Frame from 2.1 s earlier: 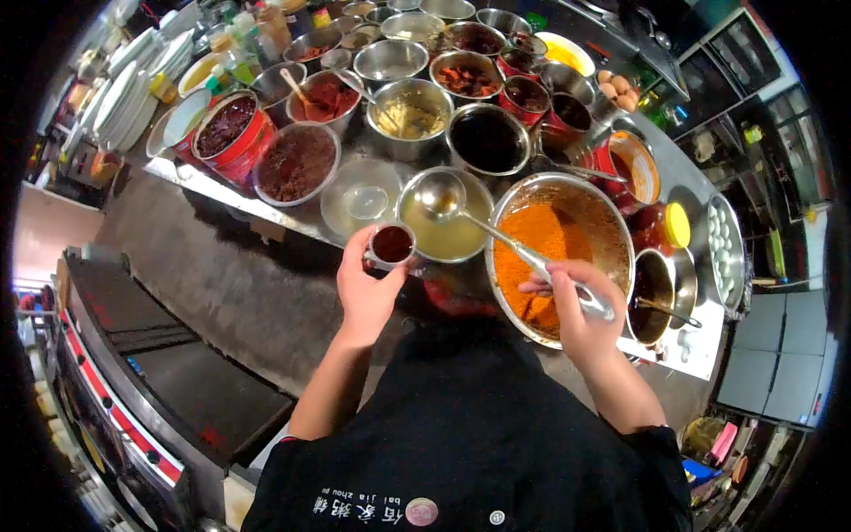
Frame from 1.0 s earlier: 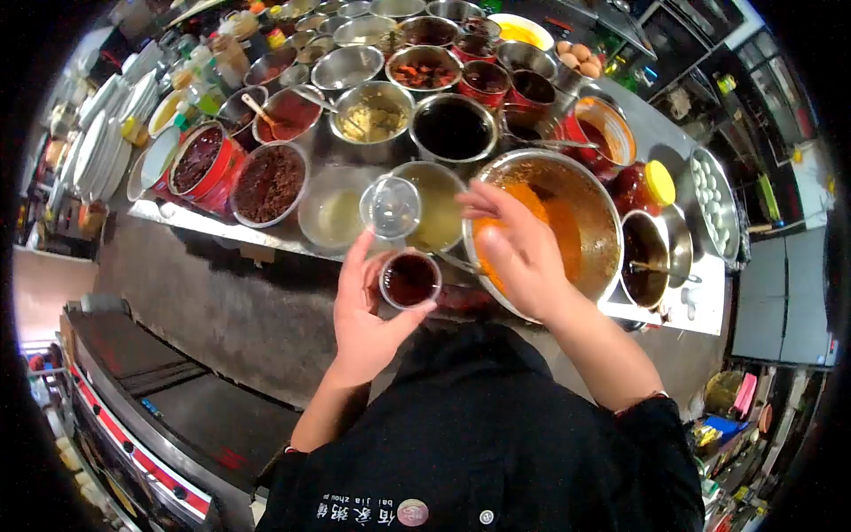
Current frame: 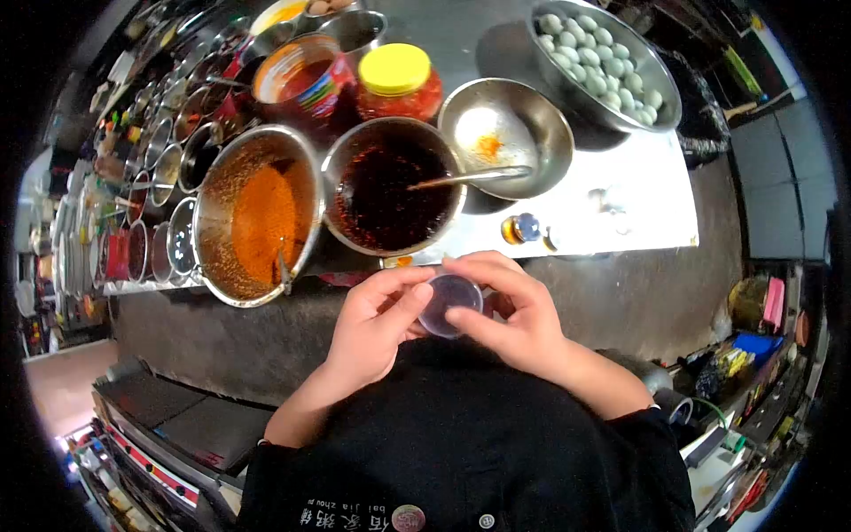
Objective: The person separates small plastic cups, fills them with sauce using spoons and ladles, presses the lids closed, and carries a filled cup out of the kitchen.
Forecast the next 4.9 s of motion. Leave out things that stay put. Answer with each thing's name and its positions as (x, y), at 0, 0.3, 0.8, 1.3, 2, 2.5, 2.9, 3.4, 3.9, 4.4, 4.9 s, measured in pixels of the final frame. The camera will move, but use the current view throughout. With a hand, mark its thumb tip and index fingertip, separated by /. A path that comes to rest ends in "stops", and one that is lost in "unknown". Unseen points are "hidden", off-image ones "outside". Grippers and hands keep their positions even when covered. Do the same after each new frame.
small clear plastic cup with hinged lid: (451, 305) (502, 318) (520, 321) (512, 308) (511, 315) (514, 313) (547, 284) (586, 235) stops
small clear plastic cup with hinged lid: hidden hidden hidden hidden hidden hidden hidden hidden hidden (543, 244) (315, 307)
left hand: (424, 295)/(436, 269) (507, 301)/(517, 288) (537, 305)/(546, 295) (523, 295)/(530, 282) (536, 275)/(531, 293) (543, 271)/(525, 291) (542, 270)/(535, 276) (515, 285)/(513, 278) (503, 298)/(508, 283) (516, 296)/(506, 227) (329, 344)/(306, 268)
right hand: (460, 311)/(453, 264) (540, 287)/(532, 299) (564, 299)/(557, 305) (528, 330)/(531, 324) (553, 293)/(551, 315) (552, 293)/(542, 304) (561, 292)/(580, 261) (604, 237)/(626, 221) (619, 171)/(631, 169) (546, 283)/(577, 214) (359, 337)/(366, 282)

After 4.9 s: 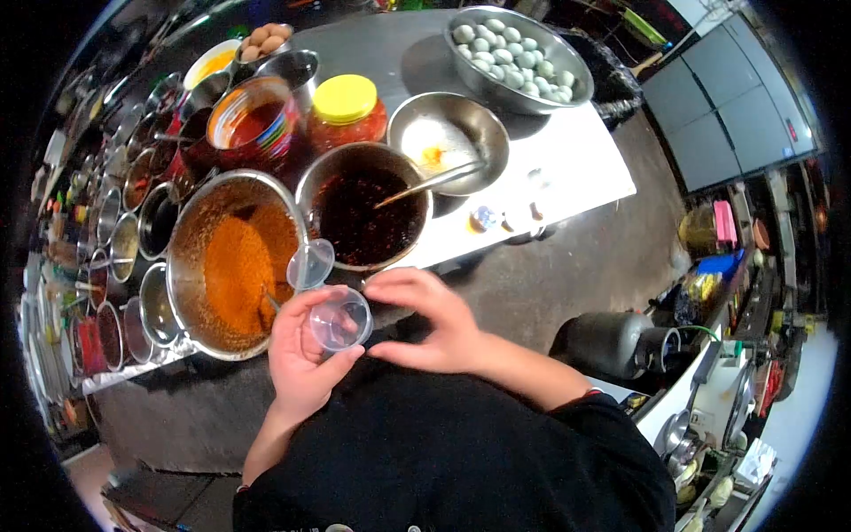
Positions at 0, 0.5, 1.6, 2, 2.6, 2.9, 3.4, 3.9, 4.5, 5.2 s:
small clear plastic cup with hinged lid: (339, 321) (305, 336) (315, 327) (322, 331) (321, 339) (319, 339) (319, 339) (327, 294) (313, 279) (320, 272)
long chili-stained metal ladle: (423, 186) (414, 183) (411, 250) (403, 226) (404, 223) (406, 227) (411, 222) (408, 198) (388, 269) (399, 230)
left hand: (361, 353)/(321, 287) (332, 360)/(266, 317) (344, 348)/(277, 317) (350, 353)/(285, 322) (350, 359)/(290, 331) (350, 360)/(290, 330) (348, 359)/(290, 331) (352, 315)/(300, 289) (339, 293)/(283, 277) (340, 288)/(284, 268)
right hand: (389, 336)/(386, 281) (438, 172)/(443, 163) (435, 261)/(417, 245) (438, 210)/(421, 214) (438, 210)/(422, 214) (436, 223)/(422, 220) (444, 214)/(430, 213) (492, 175)/(463, 180) (497, 302)/(464, 290) (512, 212)/(476, 214)

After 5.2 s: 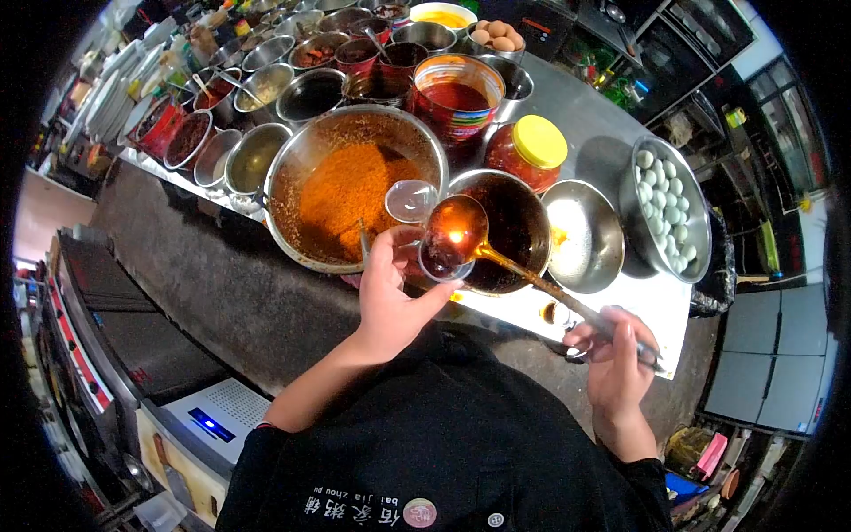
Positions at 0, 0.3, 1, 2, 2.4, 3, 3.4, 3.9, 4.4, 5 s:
small clear plastic cup with hinged lid: (445, 258) (448, 258) (237, 279) (72, 245) (60, 210) (61, 173) (55, 174) (43, 199) (33, 245) (30, 295)
long chili-stained metal ladle: (539, 282) (572, 259) (518, 259) hidden hidden hidden hidden hidden hidden hidden
left hand: (449, 282)/(421, 231) (455, 288)/(424, 236) (255, 302)/(214, 270) (77, 247)/(70, 253) (62, 215)/(57, 214) (63, 200)/(66, 199) (56, 201)/(59, 199) (52, 221)/(55, 221) (37, 255)/(40, 257) (35, 295)/(37, 298)
right hand: (622, 332)/(597, 315) (638, 292)/(614, 280) (615, 239)/(637, 228) (73, 244)/(70, 233) (60, 215)/(61, 207) (60, 177)/(61, 172) (55, 177)/(55, 173) (43, 200)/(42, 200) (33, 244)/(32, 246) (30, 293)/(30, 298)

